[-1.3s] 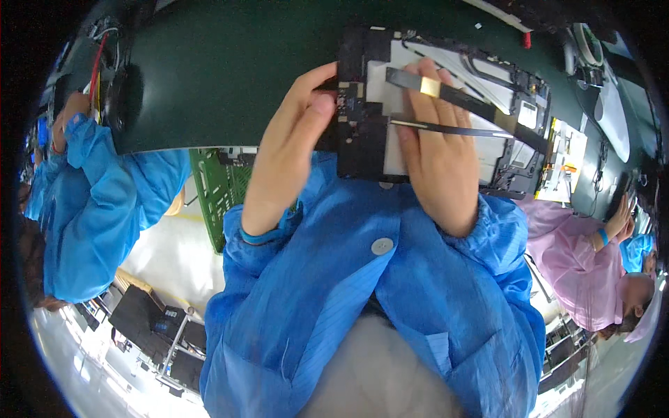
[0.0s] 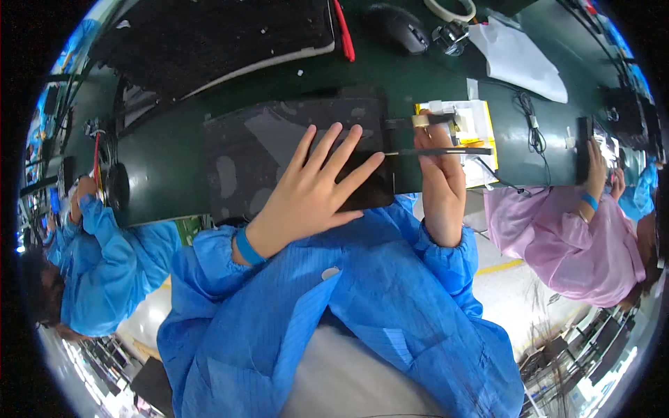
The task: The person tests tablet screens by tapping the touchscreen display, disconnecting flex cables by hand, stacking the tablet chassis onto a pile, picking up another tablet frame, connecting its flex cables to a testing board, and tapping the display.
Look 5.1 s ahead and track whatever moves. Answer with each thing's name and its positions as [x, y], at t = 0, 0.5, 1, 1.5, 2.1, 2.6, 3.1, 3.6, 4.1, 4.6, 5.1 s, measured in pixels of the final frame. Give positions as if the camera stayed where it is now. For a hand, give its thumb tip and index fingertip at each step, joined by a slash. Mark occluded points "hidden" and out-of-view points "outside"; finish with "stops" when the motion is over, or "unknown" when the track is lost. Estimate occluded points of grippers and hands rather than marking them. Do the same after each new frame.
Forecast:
black tablet screen assembly with flex cables: [300, 155] [329, 146] stops
left hand: [349, 216]/[380, 157] [437, 133]/[435, 120] [415, 138]/[407, 136] [408, 145]/[398, 147] [403, 147]/[394, 148] [407, 144]/[398, 143] [409, 139]/[398, 139] [431, 175]/[436, 168] [412, 160]/[415, 153] stops
right hand: [420, 162]/[427, 119] [453, 144]/[469, 109] [450, 176]/[462, 147] [448, 173]/[454, 151] [443, 173]/[441, 155] [436, 174]/[432, 152] [438, 180]/[423, 149] [452, 176]/[453, 156] [452, 168]/[452, 151] [446, 176]/[446, 157] [447, 180]/[443, 156]

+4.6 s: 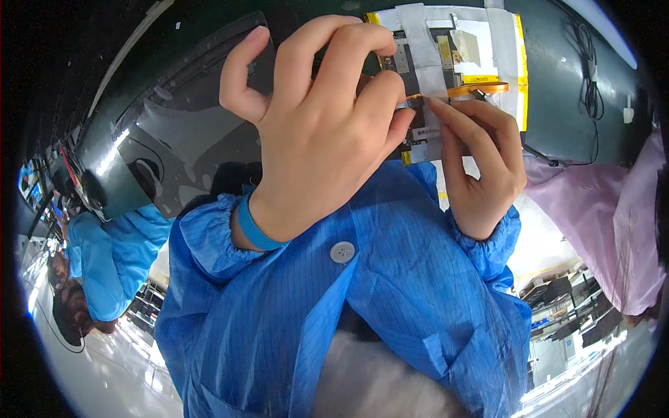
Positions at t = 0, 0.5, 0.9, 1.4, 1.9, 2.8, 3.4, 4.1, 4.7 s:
black tablet screen assembly with flex cables: [234, 113] [234, 113] [234, 113] [234, 113] [234, 113] [234, 113] [234, 113] [201, 145] [235, 116]
left hand: [388, 104]/[383, 103] [384, 107]/[383, 106] [400, 108]/[398, 106] [325, 364]/[325, 228] outside/[458, 413] [119, 341]/[101, 333] [221, 181]/[203, 178] [177, 202]/[136, 166] [127, 145]/[115, 119]
right hand: [442, 130]/[441, 106] [442, 136]/[435, 105] [442, 149]/[436, 105] [530, 109]/[540, 102] [521, 94]/[534, 63] [508, 64]/[493, 35] [522, 89]/[529, 50] [363, 198]/[357, 165] [460, 143]/[440, 118]

